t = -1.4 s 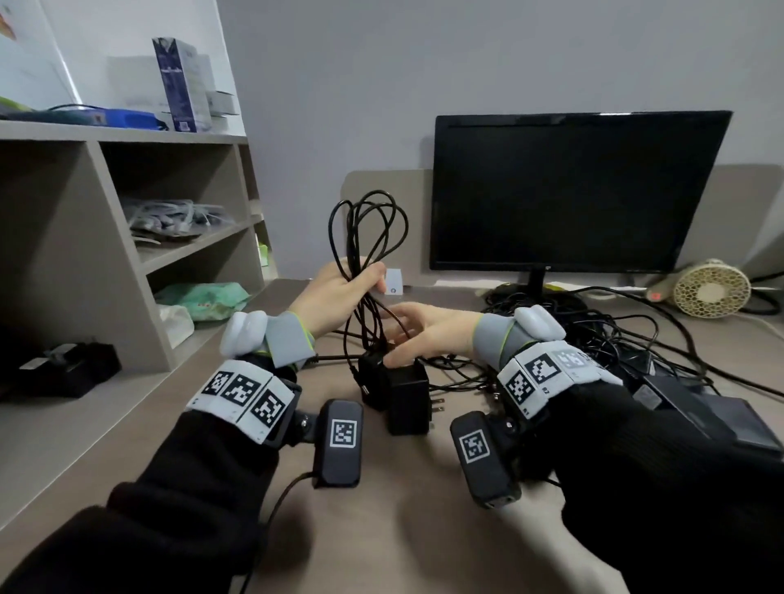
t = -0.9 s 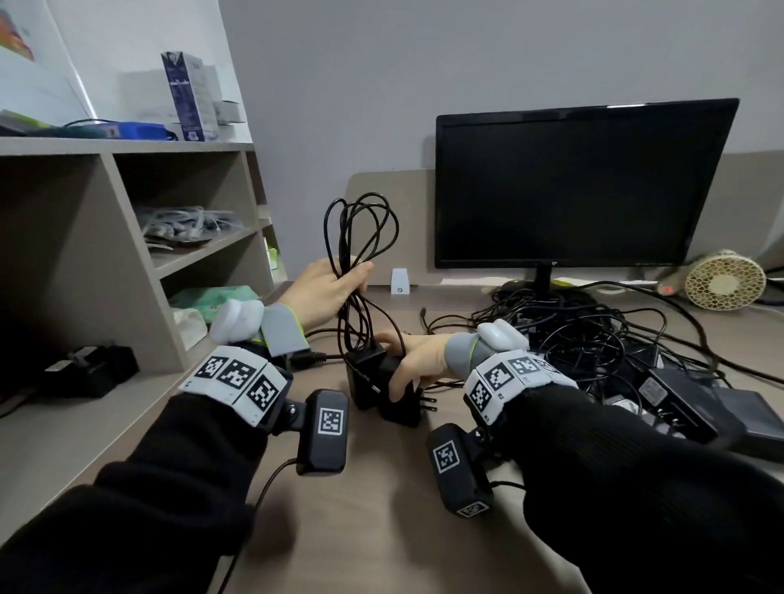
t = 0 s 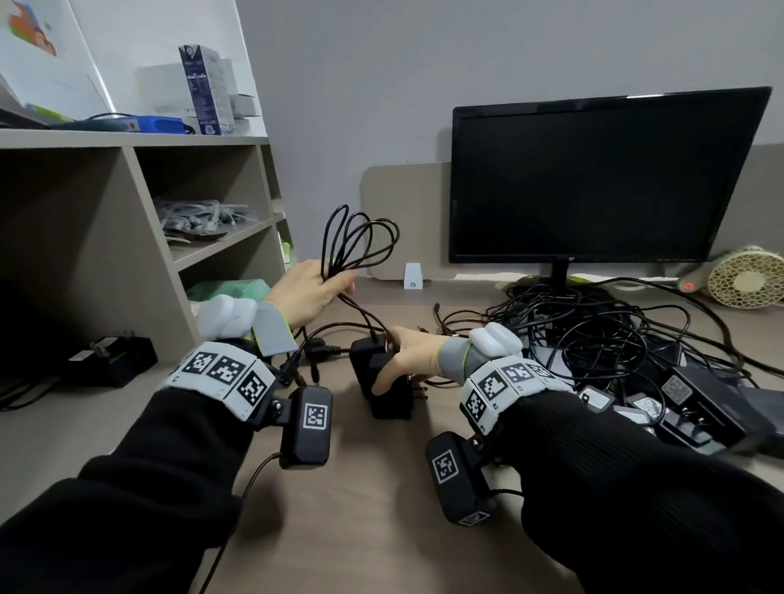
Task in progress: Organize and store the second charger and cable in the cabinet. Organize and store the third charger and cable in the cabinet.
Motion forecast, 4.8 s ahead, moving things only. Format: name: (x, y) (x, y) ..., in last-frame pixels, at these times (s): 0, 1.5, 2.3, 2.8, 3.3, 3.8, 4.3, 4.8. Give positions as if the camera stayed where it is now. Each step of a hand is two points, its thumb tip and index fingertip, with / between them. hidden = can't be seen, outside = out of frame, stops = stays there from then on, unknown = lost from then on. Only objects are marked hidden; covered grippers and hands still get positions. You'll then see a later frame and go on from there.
black power adapters with cables: (380, 374) (118, 358) (111, 369) (113, 379) (101, 384) (88, 376) (81, 372) (82, 366)
left hand: (353, 267)/(350, 291) (40, 314)/(11, 309) (128, 339)/(114, 348) (100, 359)/(90, 367) (125, 366)/(78, 346) (135, 369)/(94, 351) (117, 376)/(91, 357) (114, 373)/(90, 360)
right hand: (368, 391)/(374, 353) (124, 398)/(140, 344) (125, 394)/(162, 363) (152, 398)/(153, 368) (147, 406)/(143, 374) (157, 394)/(152, 375) (162, 388)/(157, 371) (184, 383)/(177, 365)

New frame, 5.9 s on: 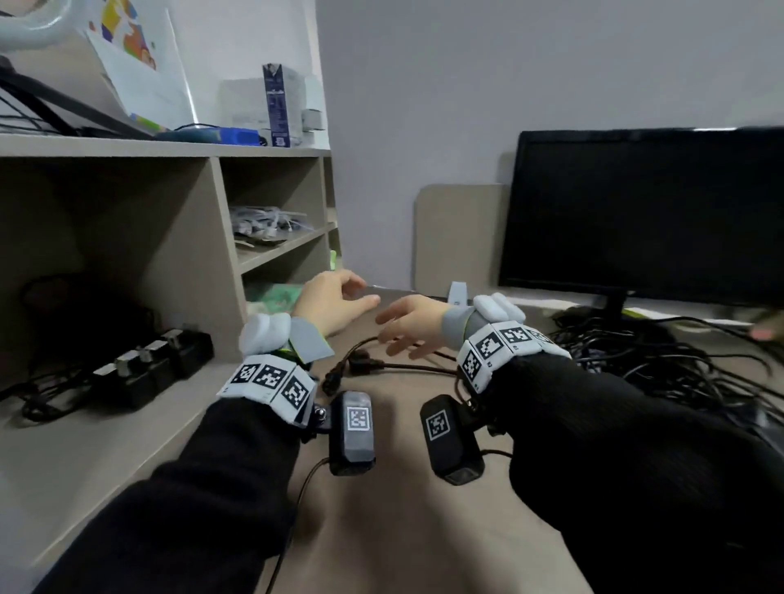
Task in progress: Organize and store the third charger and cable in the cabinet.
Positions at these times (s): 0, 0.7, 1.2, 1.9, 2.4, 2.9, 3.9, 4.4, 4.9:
black power adapters with cables: hidden (575, 463) (564, 470) (454, 308) (428, 288) (448, 305) (393, 293) (458, 279) (522, 231)
left hand: (377, 298)/(365, 288) (601, 397)/(583, 391) (605, 477)/(571, 438) (459, 307)/(454, 286) (417, 279)/(406, 256) (459, 313)/(445, 287) (411, 310)/(399, 266) (483, 297)/(458, 229) (474, 299)/(482, 299)
right hand: (380, 340)/(372, 326) (598, 389)/(599, 393) (596, 409)/(611, 408) (544, 315)/(550, 321) (476, 294)/(477, 300) (494, 287)/(492, 291) (514, 296)/(516, 320) (446, 315)/(459, 267) (497, 250)/(530, 223)

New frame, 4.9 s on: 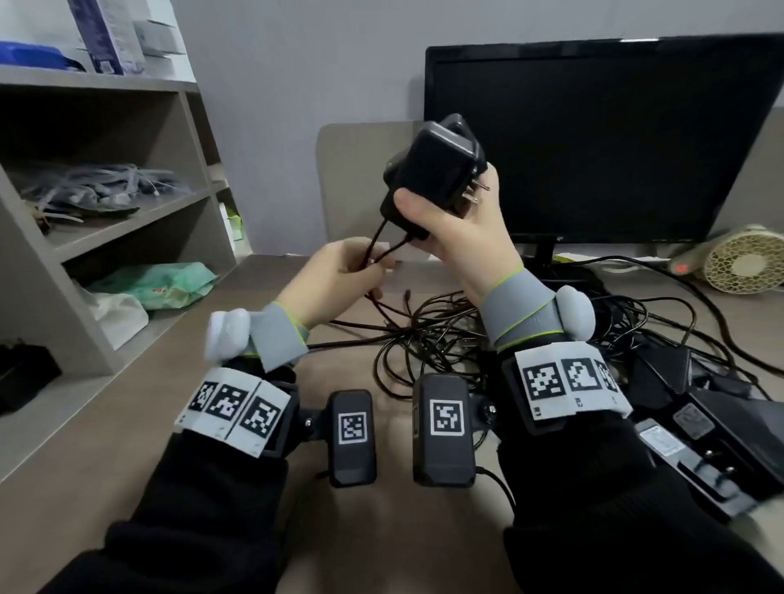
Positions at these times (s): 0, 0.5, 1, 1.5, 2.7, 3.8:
black power adapters with cables: (431, 175) (432, 242) (360, 338) (439, 315) (427, 344) (458, 334)
left hand: (383, 267)/(394, 266) (285, 224)/(306, 228) (342, 218)/(357, 228) (309, 251)/(323, 291) (446, 245)/(421, 253) (279, 251)/(294, 260)
right hand: (395, 203)/(438, 164) (404, 239)/(416, 246) (349, 248)/(347, 249) (459, 166)/(457, 172) (409, 172)/(403, 210) (446, 167)/(448, 193)

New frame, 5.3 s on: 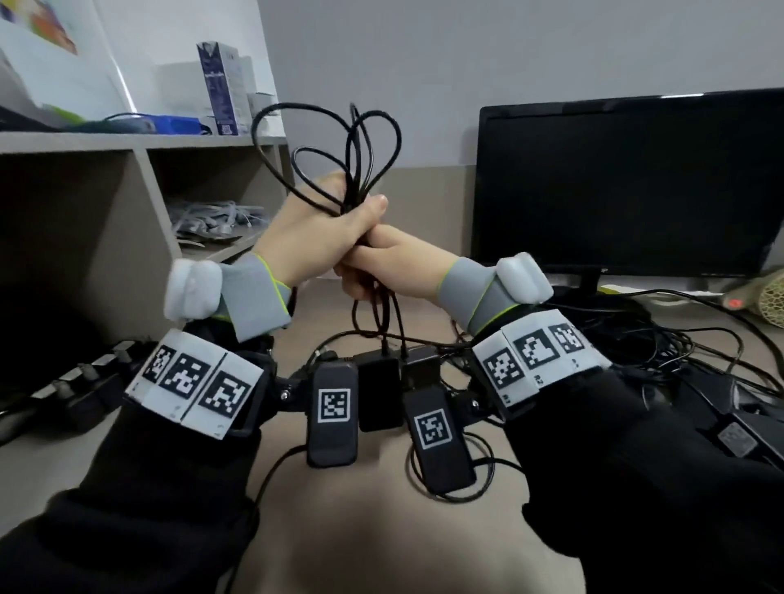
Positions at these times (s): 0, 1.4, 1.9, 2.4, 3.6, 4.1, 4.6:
black power adapters with cables: (386, 382) (312, 397) (274, 411) (271, 400) (158, 417) (140, 407) (92, 420)
left hand: (389, 197)/(370, 219) (285, 225)/(272, 243) (254, 224)/(239, 242) (214, 219)/(203, 236) (126, 253)/(109, 264) (113, 240)/(100, 253) (90, 295)/(69, 294)
right hand: (341, 258)/(346, 274) (345, 353)/(310, 365) (269, 382)/(261, 355) (244, 399)/(261, 353) (186, 420)/(199, 370) (123, 445)/(158, 364) (80, 466)/(97, 397)

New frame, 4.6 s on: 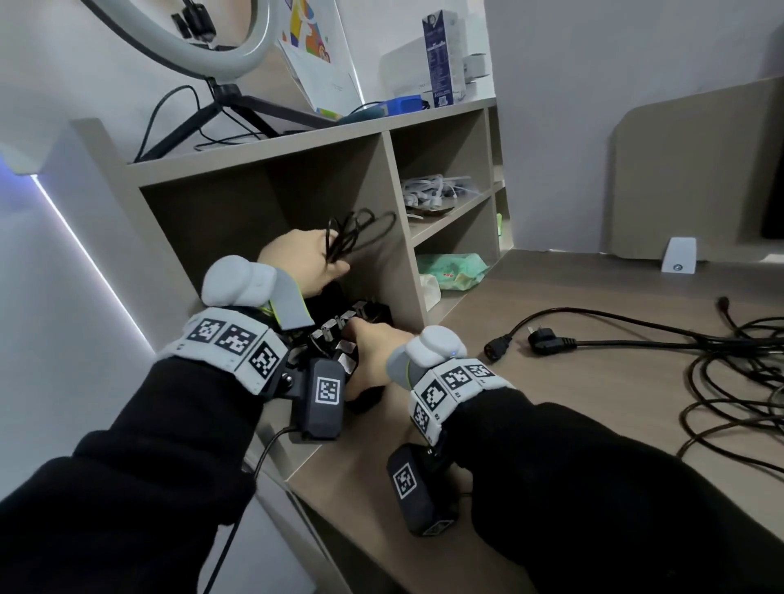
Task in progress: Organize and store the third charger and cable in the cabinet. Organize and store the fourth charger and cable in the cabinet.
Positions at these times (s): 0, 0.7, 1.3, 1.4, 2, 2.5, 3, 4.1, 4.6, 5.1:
black power adapters with cables: (348, 361) (332, 352) hidden hidden hidden hidden hidden hidden hidden hidden
left hand: (348, 260)/(335, 260) (317, 279)/(311, 281) (338, 270)/(315, 272) (341, 260)/(318, 256) (378, 286)/(372, 323) (365, 302)/(344, 324) (334, 288)/(320, 329) outside/(761, 323) outside outside
right hand: (341, 395)/(347, 343) (345, 377)/(356, 350) (354, 378)/(367, 374) (353, 373)/(364, 374) (364, 383)/(359, 394) (359, 398)/(347, 363) (348, 387)/(338, 361) outside outside outside

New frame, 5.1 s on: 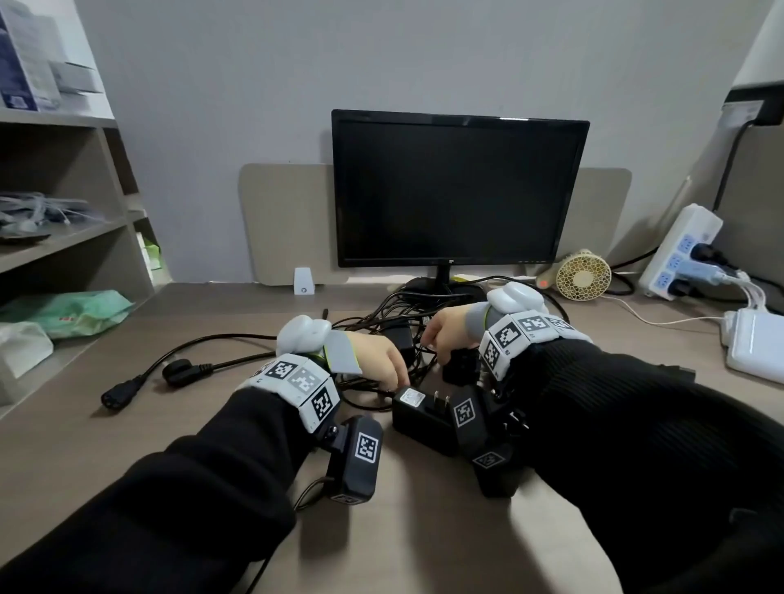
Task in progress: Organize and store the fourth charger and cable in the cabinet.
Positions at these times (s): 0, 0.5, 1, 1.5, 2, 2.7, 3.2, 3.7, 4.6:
black power adapters with cables: (425, 418) (382, 383) (311, 343) (288, 311) (291, 315) (261, 329) (275, 328) (294, 337) (342, 340)
left hand: (385, 388)/(405, 397) (383, 338)/(348, 354) (314, 297)/(299, 319) (278, 275)/(260, 288) (294, 279)/(268, 292) (261, 275)/(249, 295) (274, 270)/(252, 296) (304, 283)/(284, 303) (297, 298)/(258, 297)
right hand: (443, 361)/(423, 347) (407, 347)/(419, 355) (359, 347)/(374, 349) (330, 273)/(320, 285) (323, 295)/(308, 272) (329, 288)/(322, 305) (358, 280)/(387, 300) (290, 298)/(285, 294) (317, 288)/(311, 296)

